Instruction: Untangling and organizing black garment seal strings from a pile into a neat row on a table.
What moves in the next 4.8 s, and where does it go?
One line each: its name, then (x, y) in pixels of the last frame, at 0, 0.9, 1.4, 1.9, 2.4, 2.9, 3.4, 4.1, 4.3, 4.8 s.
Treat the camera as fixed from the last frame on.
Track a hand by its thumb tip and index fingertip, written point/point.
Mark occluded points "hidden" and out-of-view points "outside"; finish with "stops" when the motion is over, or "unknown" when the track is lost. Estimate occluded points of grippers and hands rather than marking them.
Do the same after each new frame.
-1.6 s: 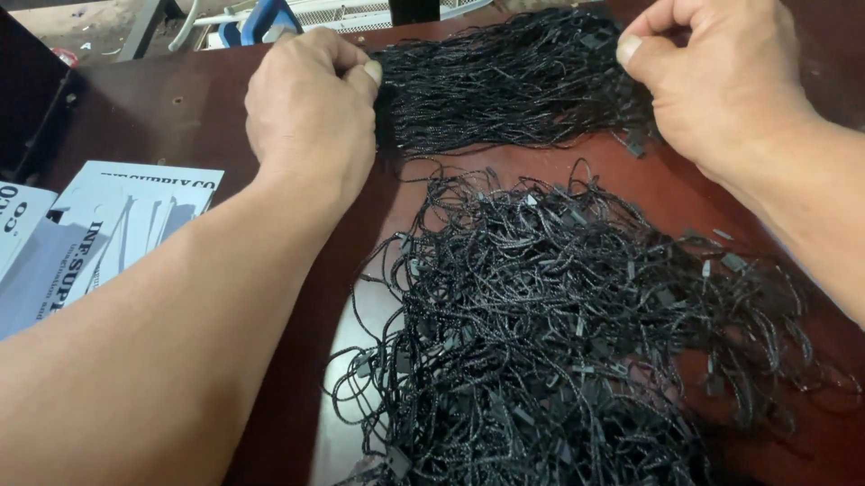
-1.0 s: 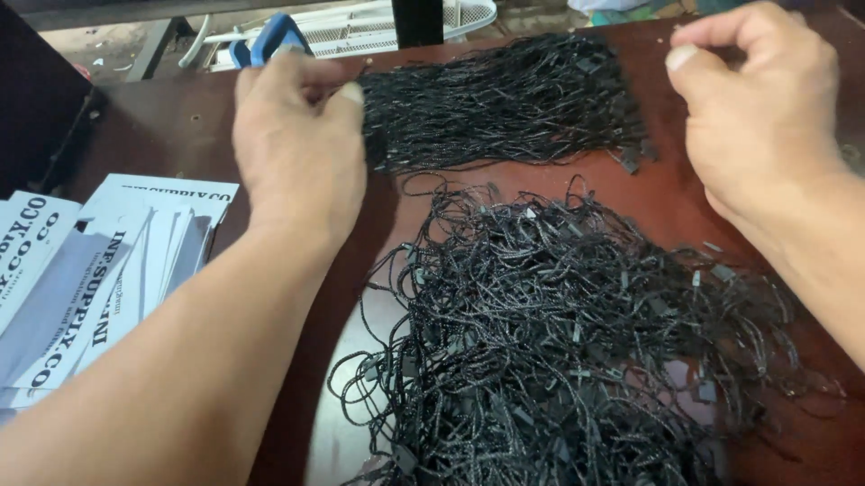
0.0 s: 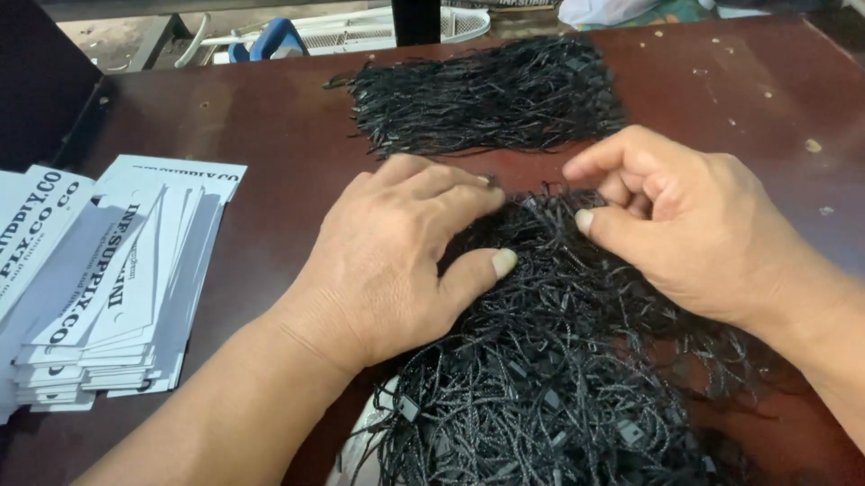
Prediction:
black seal string: hidden hidden (580, 195) (592, 171) (580, 172) (637, 166) (624, 134) (560, 136) (555, 126) (651, 165)
left hand: (510, 256)/(498, 197) (479, 222)/(473, 194) (477, 223)/(472, 193) (478, 195)/(472, 186) (455, 202)/(454, 177) (490, 198)/(476, 176) (648, 163)/(650, 156) (419, 124)/(429, 152) (412, 109)/(410, 138) (600, 243)/(557, 267)
right hand: (587, 218)/(573, 186) (582, 215)/(562, 208) (621, 203)/(599, 180) (614, 175)/(594, 153) (603, 188)/(592, 204) (658, 181)/(657, 170) (663, 104)/(666, 104) (702, 158)/(681, 158) (701, 116)/(681, 127) (702, 141)/(683, 162)

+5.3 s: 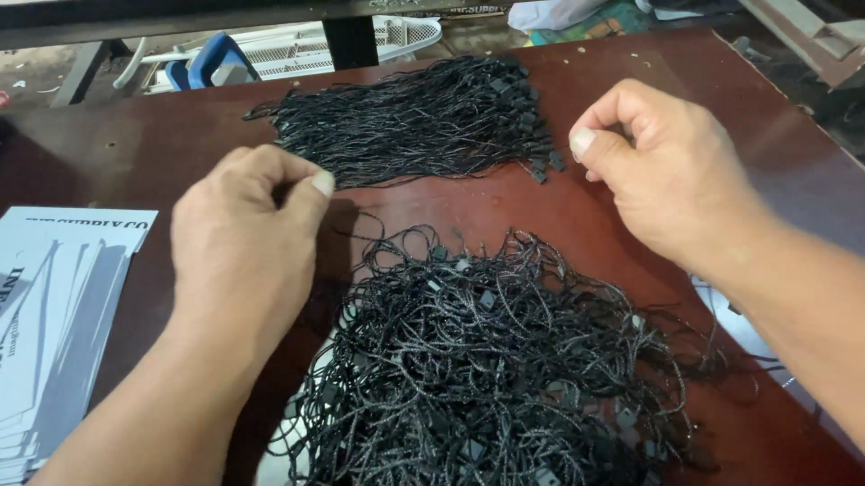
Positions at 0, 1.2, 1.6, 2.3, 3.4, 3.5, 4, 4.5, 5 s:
black seal string: (453, 167) (445, 178) (442, 184) (442, 184) hidden hidden hidden hidden hidden
black seal string: hidden hidden hidden (540, 247) (530, 246) (542, 235) (559, 236) (577, 216) (579, 164)
left hand: (318, 175)/(326, 200) (319, 184)/(325, 203) (292, 166)/(296, 170) (436, 269)/(424, 275) (525, 278)/(498, 317) (501, 264)/(505, 297) (460, 256)/(459, 274) (463, 243)/(466, 235) (483, 211)/(479, 277)
right hand: (584, 136)/(580, 154) (574, 151)/(565, 159) (589, 149)/(575, 150) (571, 225)/(577, 239) (572, 204)/(574, 182) (583, 198)/(587, 178) (626, 170)/(625, 181) (652, 161)/(645, 160) (671, 111)/(678, 95)

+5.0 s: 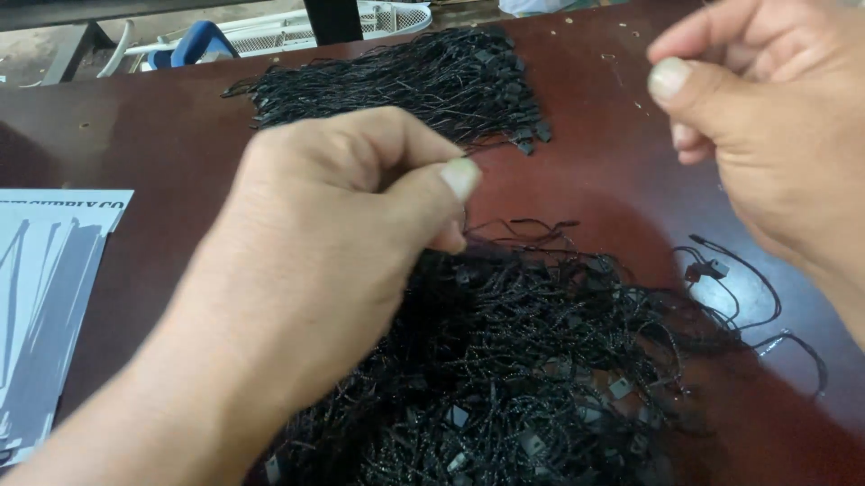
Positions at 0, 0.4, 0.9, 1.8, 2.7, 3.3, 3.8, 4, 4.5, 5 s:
black seal string: (561, 121) (589, 166) (538, 115) (446, 155) (447, 170) (442, 149) hidden hidden hidden hidden
black seal string: hidden hidden hidden hidden hidden hidden hidden (515, 236) (480, 230) (504, 237)
left hand: (462, 171)/(458, 237) (473, 246)/(475, 290) (451, 156)/(466, 198) (319, 166)/(325, 181) (297, 165)/(299, 150) (374, 184)/(351, 200) (352, 173)/(373, 190) (412, 184)/(427, 188) (425, 167)/(454, 161) (435, 175)/(462, 173)
right hand: (656, 69)/(663, 51) (677, 65)/(666, 56) (619, 69)/(631, 47) (569, 123)/(569, 123) (600, 120)/(583, 116) (560, 151)/(522, 136) (539, 199)/(518, 192) (519, 216)/(520, 224) (498, 210)/(494, 215) (541, 226)/(513, 239)

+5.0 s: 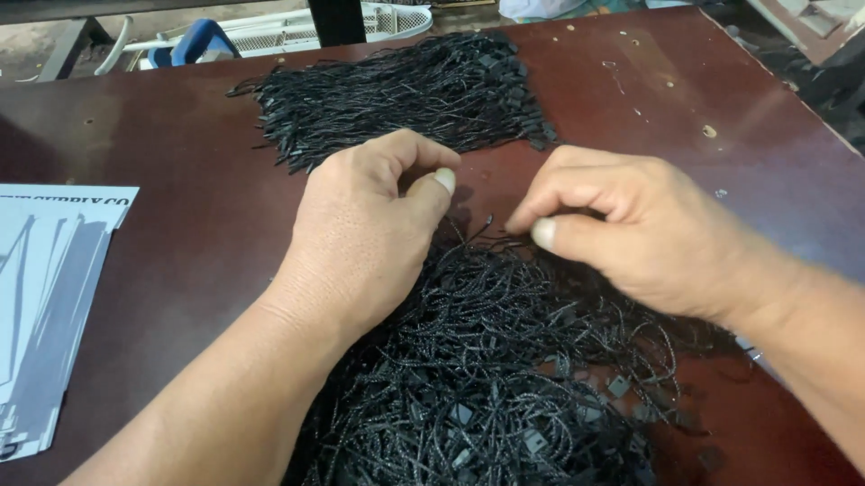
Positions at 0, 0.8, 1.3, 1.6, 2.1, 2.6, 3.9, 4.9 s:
black seal string: (503, 239) (524, 214) (514, 212) (505, 204) (580, 114) (488, 148) (443, 156) (434, 157)
left hand: (437, 176)/(463, 176) (467, 193)/(480, 179) (523, 243)/(507, 182) (546, 238)/(558, 152) (462, 188)/(463, 230) (342, 155)/(355, 186) (332, 156)/(317, 180) (340, 274)/(373, 285)
right hand: (540, 228)/(512, 241) (549, 188)/(543, 193) (543, 195)/(527, 197) (513, 181)/(516, 162) (722, 27)/(722, 27) (626, 133)/(629, 119) (554, 129)/(575, 142) (535, 224)/(513, 235)

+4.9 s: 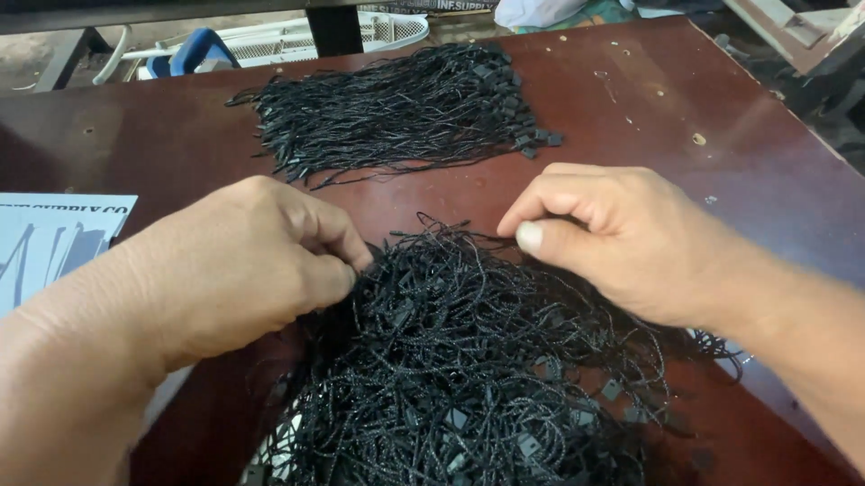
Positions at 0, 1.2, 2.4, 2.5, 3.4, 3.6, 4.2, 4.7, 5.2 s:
black seal string: hidden (477, 221) (518, 216) (511, 214) (515, 169) (513, 200) (461, 194) (459, 150) (473, 177)
black seal string: hidden hidden (522, 221) (516, 219) (530, 197) (531, 204) (535, 225) (538, 243) (538, 243)
left hand: (333, 281)/(365, 291) (439, 229)/(453, 231) (488, 253)/(467, 297) (461, 239)/(458, 281) (410, 172)/(387, 229) (387, 239)/(384, 286) (437, 194)/(430, 239) (322, 123)/(317, 146) (345, 172)/(346, 207)
right hand: (526, 230)/(505, 241) (503, 235)/(492, 212) (570, 179)/(550, 183) (566, 200)/(552, 197) (619, 165)/(606, 145) (629, 168)/(620, 145) (552, 213)/(549, 127) (572, 188)/(559, 199) (621, 168)/(592, 150)

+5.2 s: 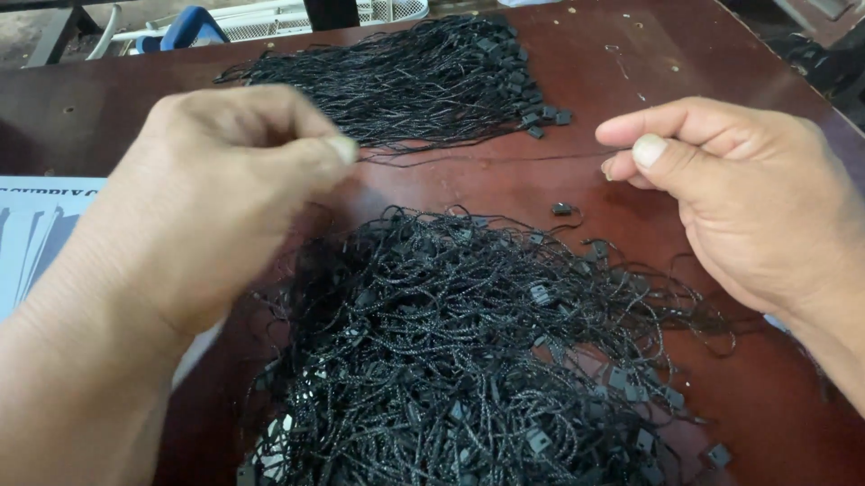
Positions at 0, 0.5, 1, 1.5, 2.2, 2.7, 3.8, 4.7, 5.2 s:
black seal string: (480, 159) (477, 148) (442, 179) (437, 146) (432, 145) (432, 149) hidden hidden hidden
black seal string: (547, 229) (547, 229) (547, 229) (547, 229) (547, 229) (555, 231) (433, 169) (434, 148) (433, 144)
left hand: (343, 152)/(345, 190) (320, 154)/(325, 207) (291, 196)/(309, 216) (308, 162)/(292, 184) (281, 163)/(283, 178) (294, 145)/(327, 121) (297, 183)/(297, 214) (304, 157)/(294, 184) (299, 150)/(298, 168)
right hand: (637, 149)/(606, 130) (649, 130)/(608, 116) (574, 155)/(576, 153) (561, 129)/(573, 138) (575, 116)/(568, 126) (578, 207)/(569, 214) (572, 152)/(572, 163) (561, 126)/(568, 140) (561, 113)/(568, 136)

